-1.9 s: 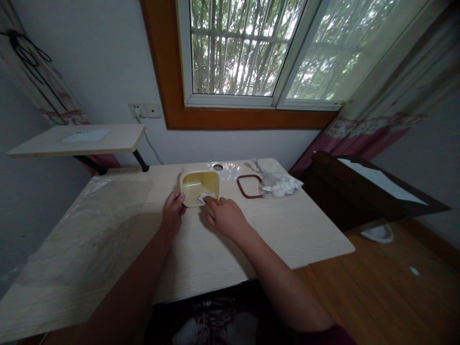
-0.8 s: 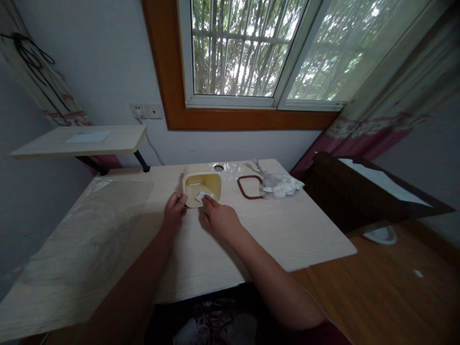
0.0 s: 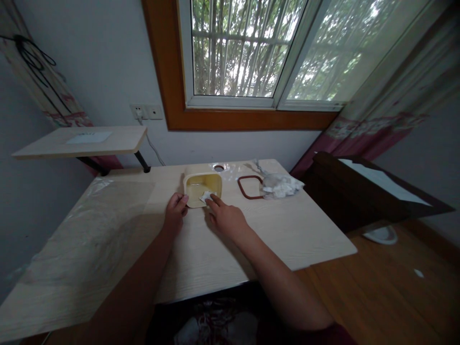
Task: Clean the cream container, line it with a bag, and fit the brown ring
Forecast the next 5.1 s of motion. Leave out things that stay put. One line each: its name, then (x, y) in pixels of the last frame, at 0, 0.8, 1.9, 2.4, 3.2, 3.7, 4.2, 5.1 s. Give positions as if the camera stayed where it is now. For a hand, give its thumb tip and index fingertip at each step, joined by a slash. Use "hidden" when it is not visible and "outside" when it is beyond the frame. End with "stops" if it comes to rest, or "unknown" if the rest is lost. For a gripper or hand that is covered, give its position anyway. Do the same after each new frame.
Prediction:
white wiping tissue: (206, 196) (189, 202) (200, 193) (202, 197) (191, 202) (208, 195) (212, 194) (192, 201)
right hand: (211, 216)/(207, 200) (191, 218)/(188, 198) (208, 196)/(207, 195) (205, 203)/(207, 194) (194, 216)/(192, 198) (211, 210)/(209, 196) (217, 207)/(214, 193) (199, 213)/(196, 198)

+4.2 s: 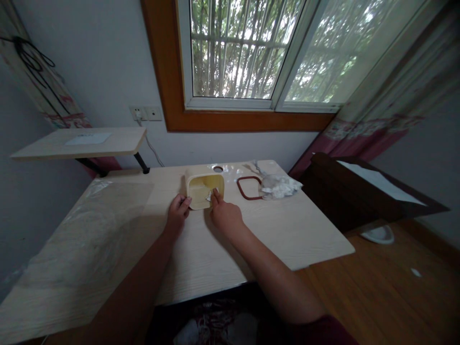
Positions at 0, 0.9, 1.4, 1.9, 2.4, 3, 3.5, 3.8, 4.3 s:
cream plastic container: (205, 189) (204, 187) (201, 182) (196, 185) (197, 188) (203, 188) stops
white wiping tissue: (211, 195) (192, 202) (196, 200) (206, 192) (201, 197) (195, 203) (202, 201) (202, 201) (207, 198)
left hand: (191, 197)/(186, 205) (191, 197)/(187, 203) (188, 195)/(191, 198) (175, 193)/(174, 193) (181, 195)/(179, 201) (190, 198)/(185, 204) (192, 199)/(187, 205) stops
right hand: (217, 207)/(214, 194) (199, 214)/(196, 199) (203, 207)/(200, 201) (210, 204)/(208, 202) (213, 202)/(211, 199) (202, 214)/(199, 201) (205, 215)/(203, 200) stops

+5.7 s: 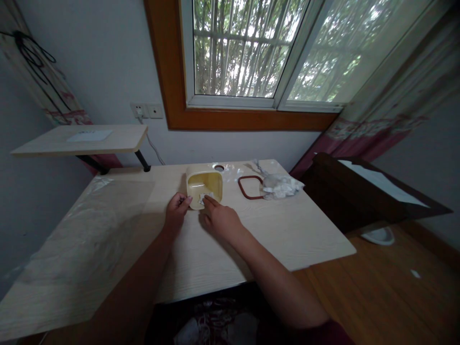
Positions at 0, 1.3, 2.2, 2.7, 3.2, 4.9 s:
white wiping tissue: (203, 199) (197, 202) (194, 203) (206, 197) (195, 201) (205, 182)
right hand: (206, 215)/(204, 199) (201, 218)/(200, 200) (199, 217)/(198, 201) (207, 213)/(206, 198) (200, 216)/(198, 204) (201, 193)/(203, 193)

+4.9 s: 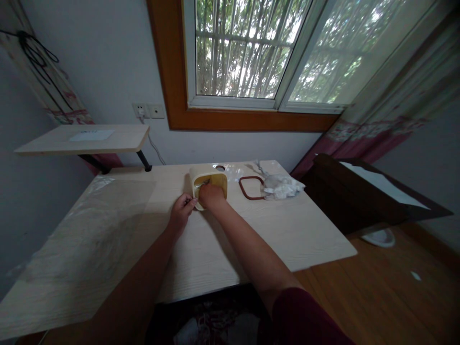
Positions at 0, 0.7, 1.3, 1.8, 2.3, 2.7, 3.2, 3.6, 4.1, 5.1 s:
white wiping tissue: (206, 182) (198, 197) (212, 197) (209, 196) (201, 200) (207, 197) (199, 201) (211, 195) (200, 200) (202, 199)
right hand: (202, 193)/(204, 194) (199, 205)/(200, 202) (218, 212)/(212, 202) (217, 214)/(210, 201) (206, 216)/(201, 203) (212, 215)/(208, 200) (204, 218)/(199, 202) (214, 213)/(210, 200) (203, 218)/(200, 202) (207, 216)/(204, 201)

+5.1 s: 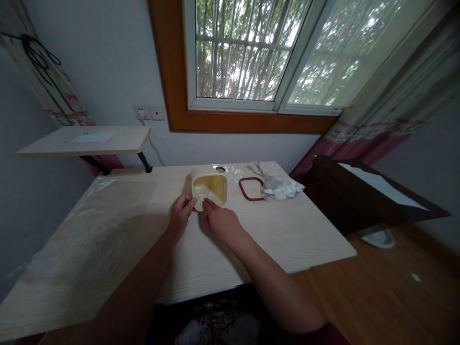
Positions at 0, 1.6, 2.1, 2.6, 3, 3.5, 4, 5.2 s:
cream plastic container: (209, 189) (211, 189) (212, 190) (210, 188) (207, 187) (202, 183) (202, 189) (207, 187)
white wiping tissue: (203, 199) (201, 200) (212, 196) (204, 200) (210, 194) hidden hidden (212, 193)
left hand: (196, 199)/(191, 205) (198, 200)/(192, 206) (198, 200)/(193, 205) (197, 200)/(192, 206) (194, 198)/(191, 205) (194, 196)/(191, 199) (181, 192)/(180, 196) (192, 197)/(188, 200)
right hand: (208, 216)/(205, 202) (204, 218)/(200, 203) (213, 214)/(211, 200) (207, 216)/(204, 202) (212, 209)/(209, 200) (214, 202)/(211, 201) (219, 201)/(215, 201) (221, 205)/(213, 199)

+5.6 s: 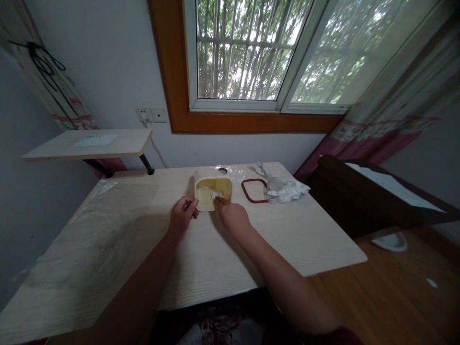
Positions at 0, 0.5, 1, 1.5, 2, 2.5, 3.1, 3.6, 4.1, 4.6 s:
cream plastic container: (213, 191) (213, 190) (212, 189) (207, 188) stops
white wiping tissue: (216, 196) (208, 198) (217, 194) (209, 192) (205, 195) (205, 194) (211, 192) (197, 198) (212, 193) (198, 198)
right hand: (223, 209)/(215, 201) (213, 217)/(208, 204) (225, 209)/(216, 200) (216, 208)/(207, 198) (210, 213)/(204, 200) (207, 212)/(202, 200) (213, 210)/(210, 198) (200, 217)/(196, 202) (214, 211)/(210, 199) (206, 215)/(198, 202)

